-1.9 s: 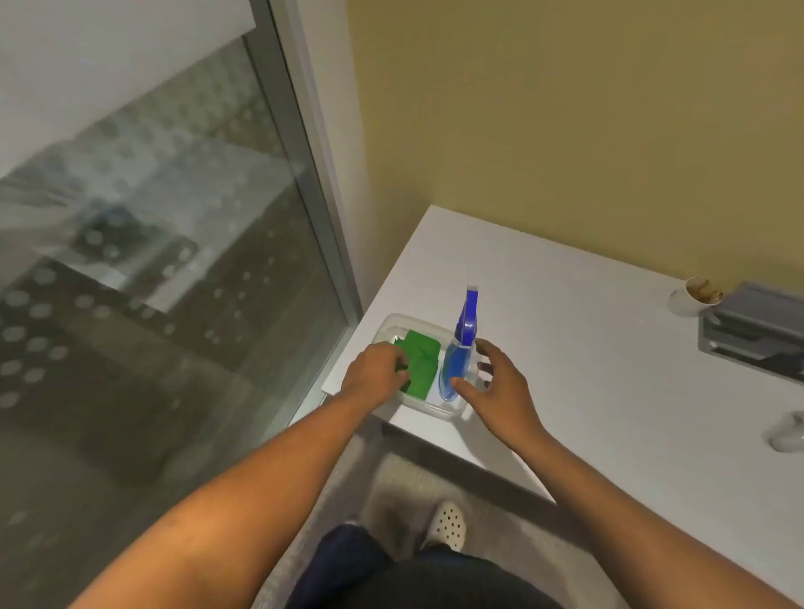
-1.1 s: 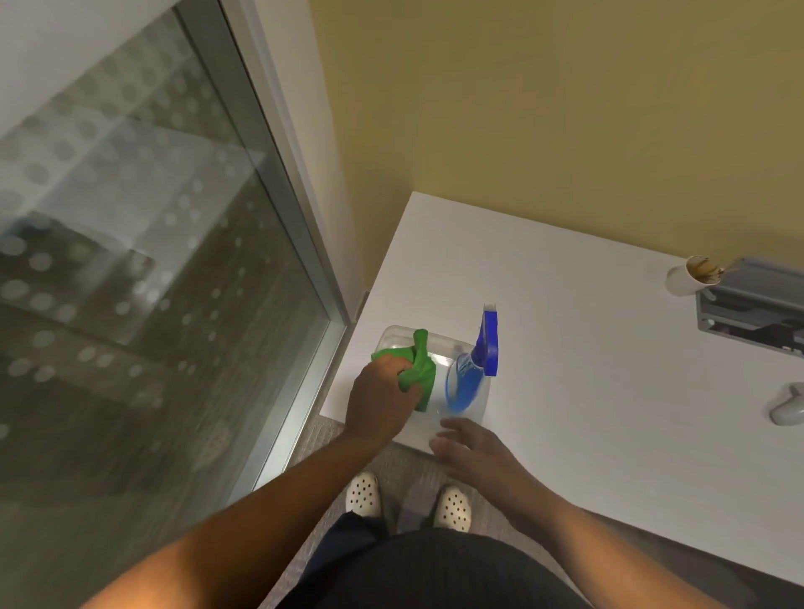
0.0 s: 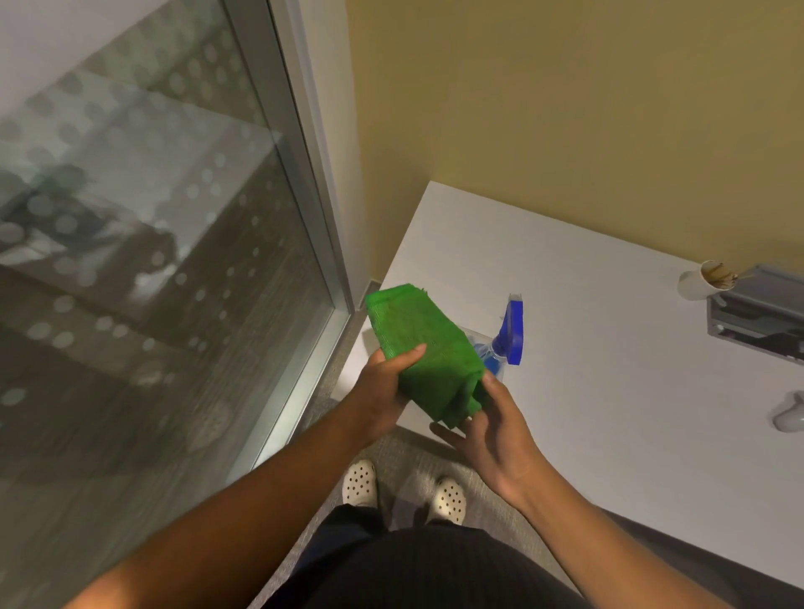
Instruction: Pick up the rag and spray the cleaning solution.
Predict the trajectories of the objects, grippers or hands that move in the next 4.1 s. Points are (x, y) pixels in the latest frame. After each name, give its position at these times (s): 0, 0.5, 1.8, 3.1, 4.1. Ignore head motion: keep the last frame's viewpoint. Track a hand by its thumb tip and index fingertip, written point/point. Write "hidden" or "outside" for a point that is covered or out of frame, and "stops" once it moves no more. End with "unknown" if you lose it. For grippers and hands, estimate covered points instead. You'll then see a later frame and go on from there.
green rag: (426, 352) (425, 353) (413, 325) (407, 291) (409, 294)
blue spray bottle: (499, 348) (499, 348) (483, 336) (472, 399) (491, 438)
left hand: (424, 351)/(428, 341) (404, 320)/(427, 326) (381, 280)/(420, 293) (373, 249)/(419, 261) (368, 251)/(415, 259)
right hand: (472, 372)/(456, 367) (436, 394)/(435, 383) (461, 306)/(482, 268) (422, 312)/(433, 332) (439, 349)/(451, 371)

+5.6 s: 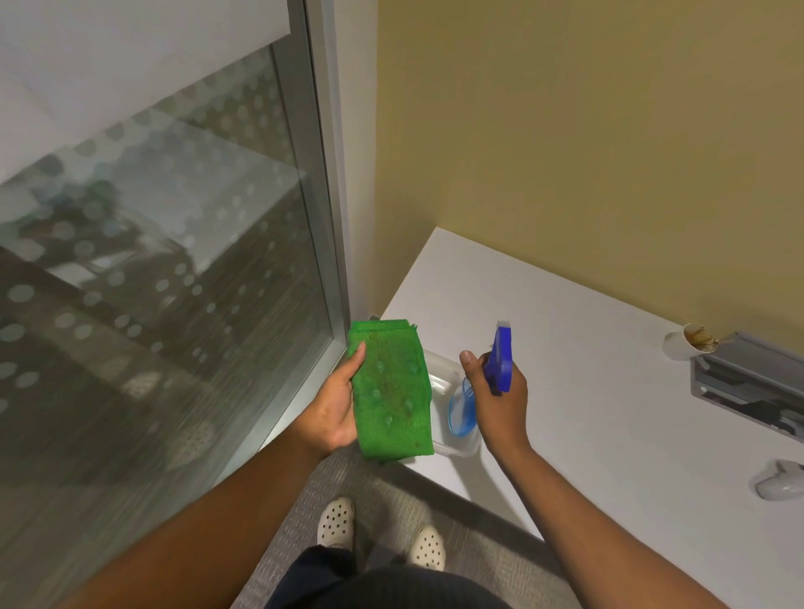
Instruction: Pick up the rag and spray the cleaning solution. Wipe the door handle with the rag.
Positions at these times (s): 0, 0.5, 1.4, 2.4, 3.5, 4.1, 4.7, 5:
green rag: (391, 389) (393, 397) (395, 407) outside hidden hidden hidden hidden
left hand: (367, 349)/(400, 361) (372, 355)/(406, 369) (380, 361)/(414, 379) outside unknown
right hand: (466, 356)/(474, 380) (468, 377)/(477, 385) (421, 394)/(411, 387) outside unknown

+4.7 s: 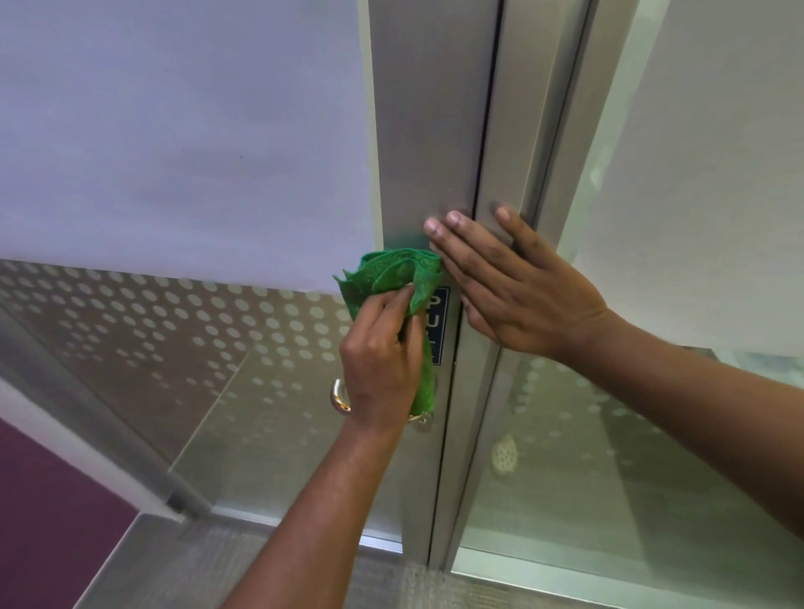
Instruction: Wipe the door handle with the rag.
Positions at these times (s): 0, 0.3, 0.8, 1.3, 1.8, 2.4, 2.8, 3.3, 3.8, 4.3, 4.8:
green rag: (400, 284) (398, 322) (411, 345) (416, 358) (418, 341) (421, 330) (421, 387) (418, 394) (417, 377) (415, 363) (374, 401)
left hand: (408, 315)/(403, 287) (411, 342)/(409, 321) (407, 343)/(404, 329) (404, 334)/(402, 326) (403, 310)/(402, 310) (402, 288)/(405, 300) (405, 352)/(405, 356) (402, 362)/(403, 375) (405, 345)/(406, 346) (400, 335)/(401, 334) (337, 359)/(337, 358)

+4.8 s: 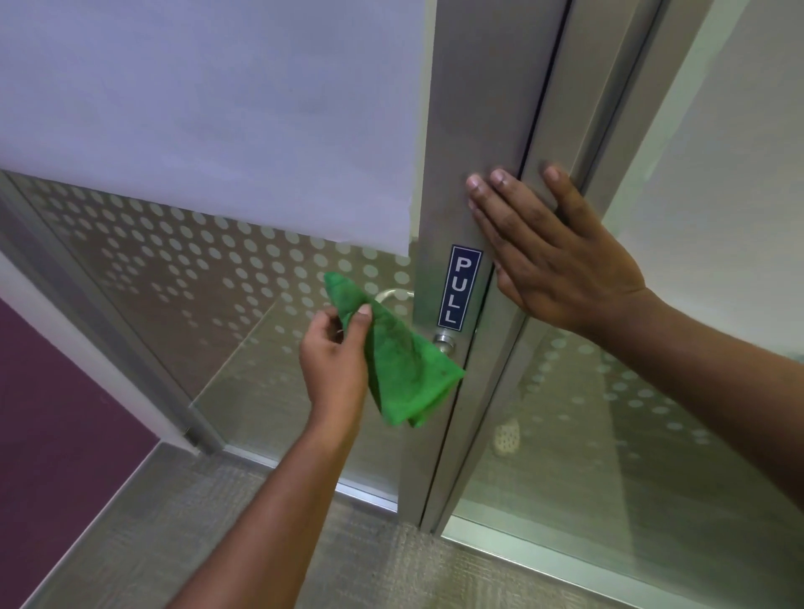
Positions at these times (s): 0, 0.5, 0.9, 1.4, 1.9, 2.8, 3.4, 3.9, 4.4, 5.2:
green rag: (393, 355) (371, 309) (388, 351) (378, 349) (385, 350) (410, 372) (376, 349) (375, 351) (389, 361) (414, 372)
left hand: (361, 311)/(361, 310) (392, 367)/(398, 349) (437, 394)/(445, 359) (412, 383)/(423, 359) (434, 386)/(434, 359) (394, 364)/(392, 370) (367, 341)/(343, 347) (361, 331)/(353, 337) (367, 347)/(359, 360) (394, 358)/(391, 374)
right hand: (500, 248)/(486, 176) (502, 247)/(485, 178) (504, 248)/(486, 178) (502, 248)/(487, 180) (486, 272)/(459, 215) (487, 275)/(462, 218) (483, 281)/(459, 222) stops

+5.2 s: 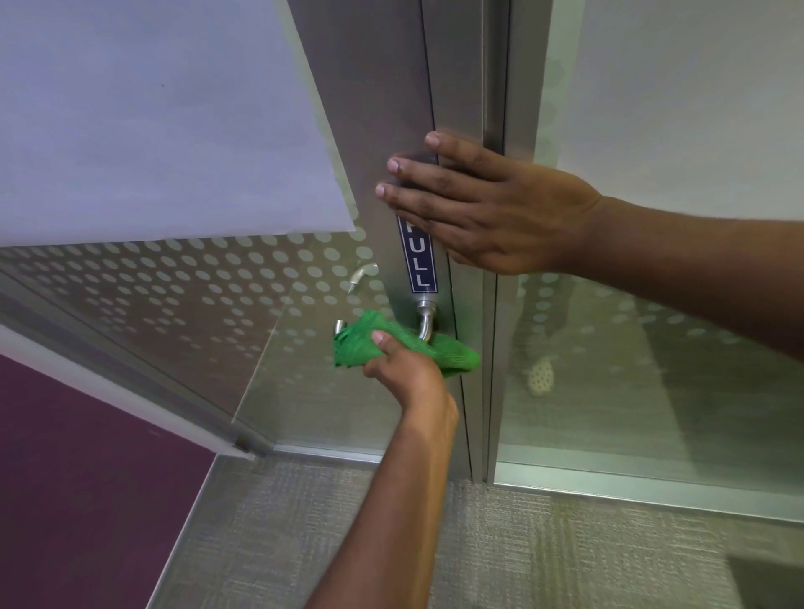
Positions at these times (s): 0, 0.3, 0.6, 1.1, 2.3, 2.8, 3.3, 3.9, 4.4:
green rag: (402, 344) (385, 351) (388, 328) (388, 328) (371, 359) (428, 353) (370, 355) (435, 356) (424, 370)
left hand: (376, 336)/(382, 351) (404, 358)/(380, 357) (426, 346)/(432, 321) (416, 348)/(426, 326) (327, 345)/(356, 328) (402, 355)/(412, 332) (344, 342)/(360, 322) (408, 366)/(423, 341) (390, 376)/(414, 339)

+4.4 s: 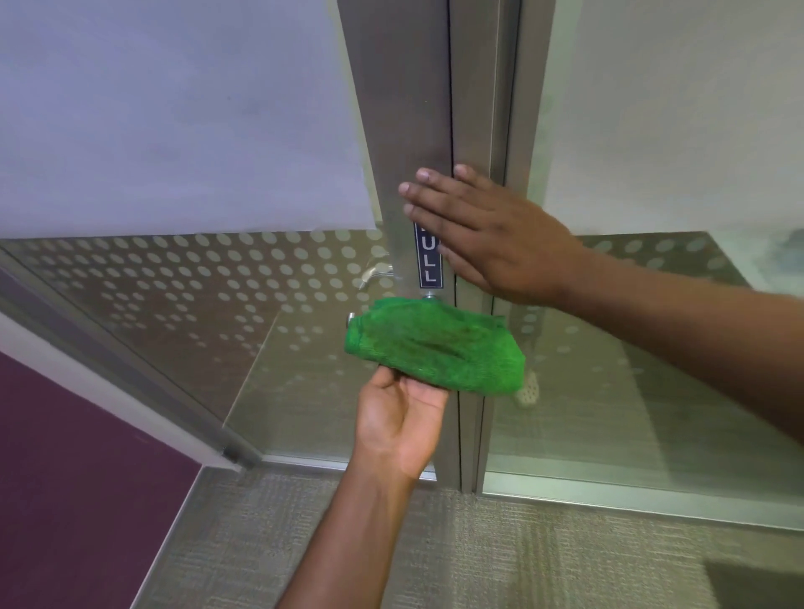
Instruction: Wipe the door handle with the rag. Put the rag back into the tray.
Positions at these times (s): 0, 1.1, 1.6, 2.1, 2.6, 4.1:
green rag: (436, 345) outside outside outside outside outside
left hand: (407, 350)/(427, 320) (765, 486)/(774, 486) outside outside outside outside
right hand: (442, 237)/(419, 193) outside outside outside outside outside

